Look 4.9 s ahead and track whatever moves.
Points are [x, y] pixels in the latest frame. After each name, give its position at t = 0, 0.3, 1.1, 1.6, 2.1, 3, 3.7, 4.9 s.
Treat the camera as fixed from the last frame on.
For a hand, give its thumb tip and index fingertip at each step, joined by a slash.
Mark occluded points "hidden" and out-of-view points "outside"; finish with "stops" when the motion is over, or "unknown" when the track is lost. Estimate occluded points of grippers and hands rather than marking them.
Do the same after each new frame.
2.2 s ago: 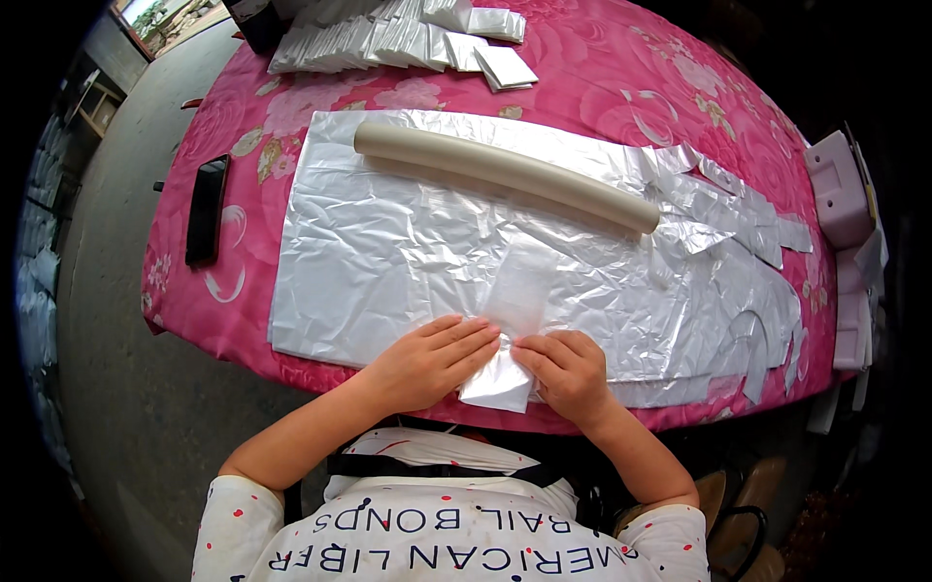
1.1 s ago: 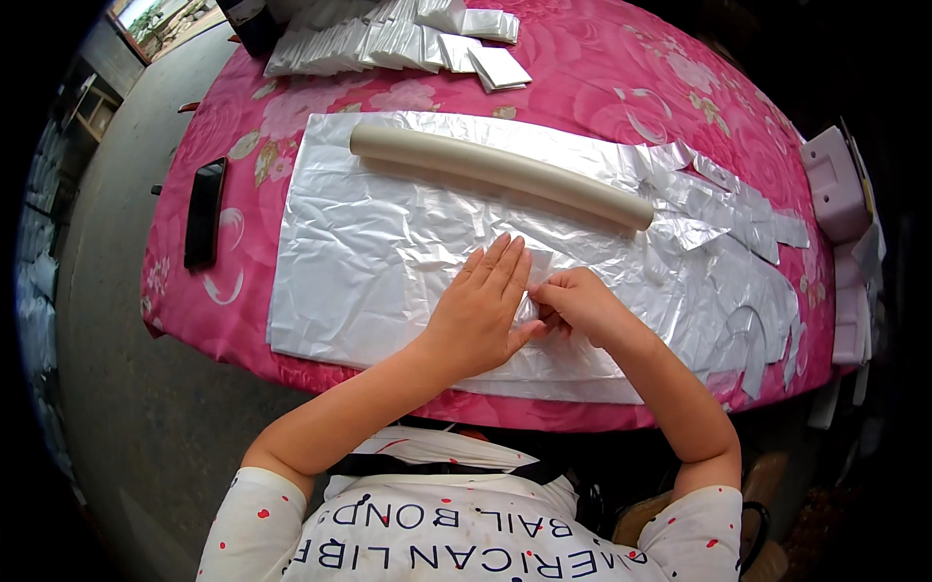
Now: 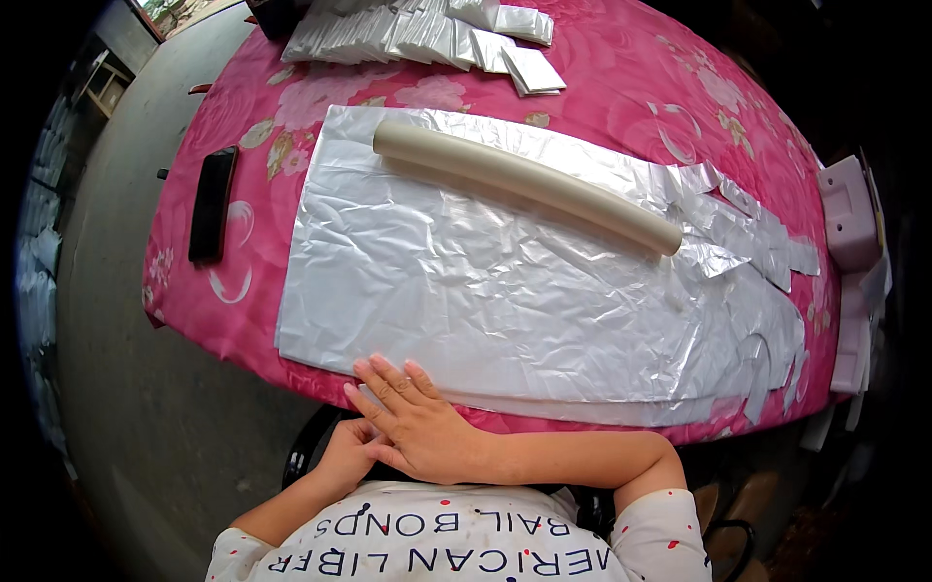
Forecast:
small folded white plastic bag: [439, 389] [397, 420] [564, 86] stops
off-white plastic pipe: [533, 180] [533, 180] [533, 180] [555, 278] [603, 296] [611, 298] [617, 299] [607, 298]
translucent white plastic bag with handles: [495, 274] [495, 274] [495, 274] [495, 274] [495, 274] [521, 261] [549, 265] [543, 261]
left hand: [394, 434]/[401, 431] [396, 431]/[397, 421] [406, 411]/[412, 399] [552, 382]/[558, 299] [618, 388]/[630, 315] unknown
right hand: [368, 448]/[352, 390] [422, 409]/[424, 399] [565, 151]/[573, 127] [588, 376]/[595, 329] [648, 309]/[659, 270] [751, 307]/[754, 297] [650, 265]/[662, 226] [735, 207]/[733, 207]

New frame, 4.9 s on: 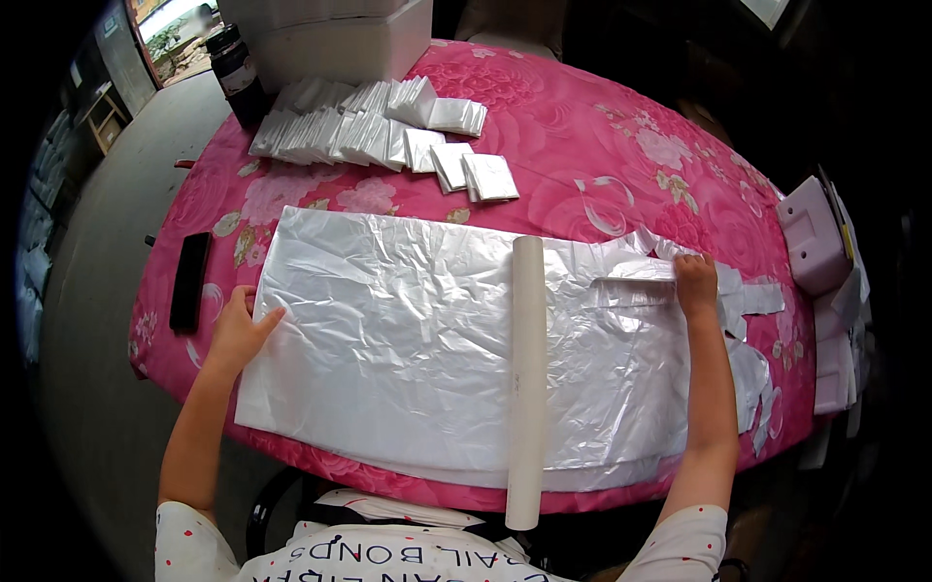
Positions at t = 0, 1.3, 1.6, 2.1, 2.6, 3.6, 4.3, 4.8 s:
translucent white plastic bag with handles: [469, 346] [464, 347] [465, 345] [467, 350] [453, 317] [435, 321] stops
left hand: [276, 313]/[253, 291] [260, 305]/[241, 296] [259, 305]/[241, 294] [261, 303]/[244, 294] [254, 305]/[246, 303] [244, 300]/[226, 288] stops
right hand: [680, 267]/[678, 267] [586, 288]/[588, 244] [619, 261]/[614, 247] [707, 195]/[708, 168] [550, 279]/[542, 253] [614, 315]/[621, 280] [693, 308]/[696, 296] [576, 310]/[587, 261]

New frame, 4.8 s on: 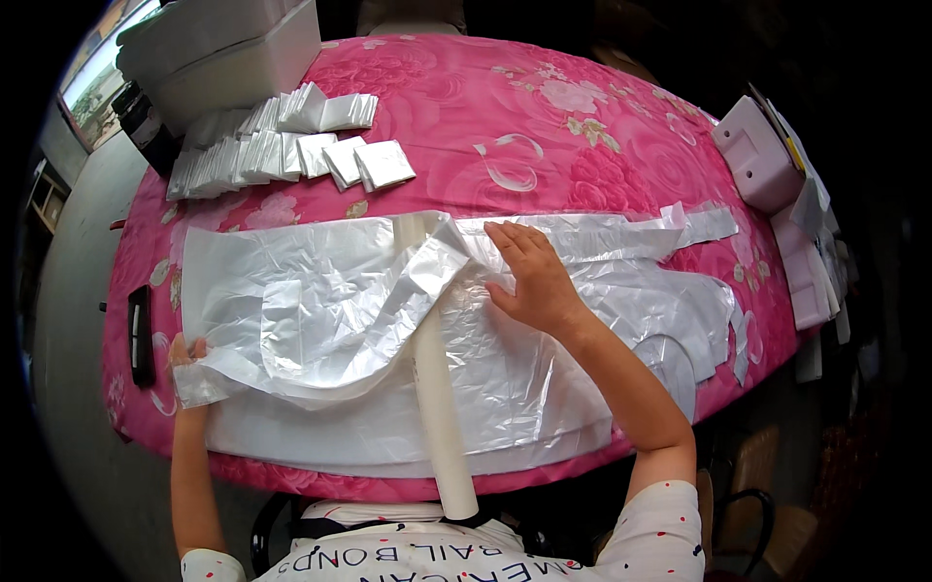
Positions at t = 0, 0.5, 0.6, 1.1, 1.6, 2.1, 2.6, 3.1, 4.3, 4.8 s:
off-white plastic pipe: [433, 364] [433, 364] [433, 364] [433, 364] [433, 364] [433, 364] [433, 364] [431, 361] [557, 337] [617, 335]
translucent white plastic bag with handles: [379, 317] [387, 317] [395, 329] [397, 338] [403, 335] [403, 329] [409, 328] [392, 333] stops
left hand: [199, 341]/[180, 334] [204, 341]/[190, 335] [202, 341]/[187, 334] [197, 341]/[180, 333] [199, 337]/[186, 333] [203, 337]/[190, 334] [204, 342]/[189, 334] [193, 336]/[176, 322] [251, 366]/[230, 326] [303, 379]/[283, 327]
right hand: [497, 276]/[495, 223] [514, 208]/[518, 185] [543, 203]/[548, 186] [651, 205]/[648, 209] [688, 212]/[702, 213] [516, 240]/[518, 225] [626, 204]/[661, 201] [427, 410]/[456, 317] [551, 365]/[574, 295] [613, 359]/[637, 298]

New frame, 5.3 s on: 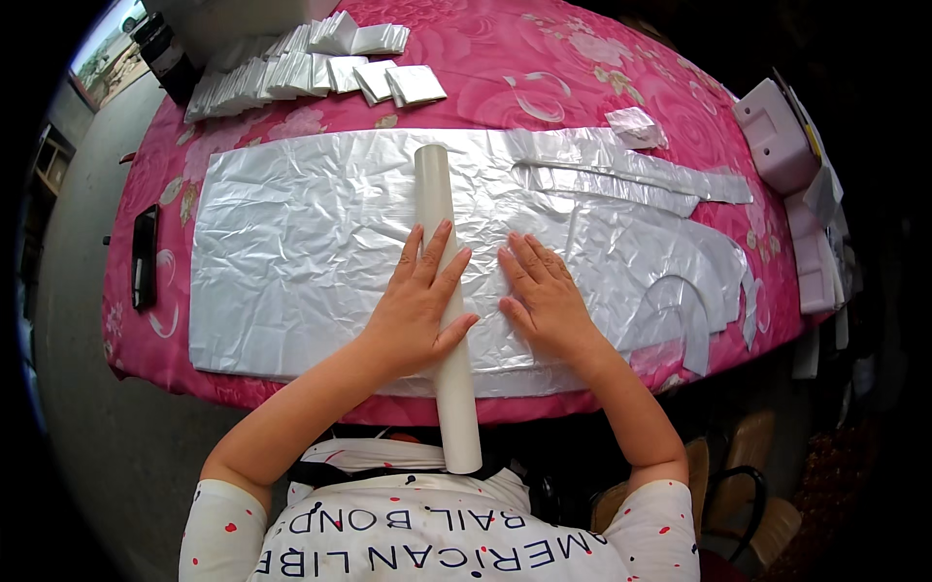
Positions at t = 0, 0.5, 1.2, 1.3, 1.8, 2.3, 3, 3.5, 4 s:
off-white plastic pipe: [444, 298] [471, 306] [473, 308] [473, 309] [473, 309] [479, 305] [498, 322] [487, 320] [487, 320]
left hand: [469, 318]/[467, 250] [514, 330]/[505, 274] [514, 331]/[506, 277] [517, 330]/[511, 277] [416, 321]/[423, 315] [248, 292]/[251, 281] [466, 320]/[466, 264] stops
right hand: [507, 298]/[509, 248] [691, 268]/[695, 252] [690, 268]/[692, 264] [651, 276]/[650, 272] [457, 417]/[467, 387] [473, 422]/[493, 403] [488, 440]/[507, 426] [479, 230]/[481, 249] [668, 133]/[657, 115]

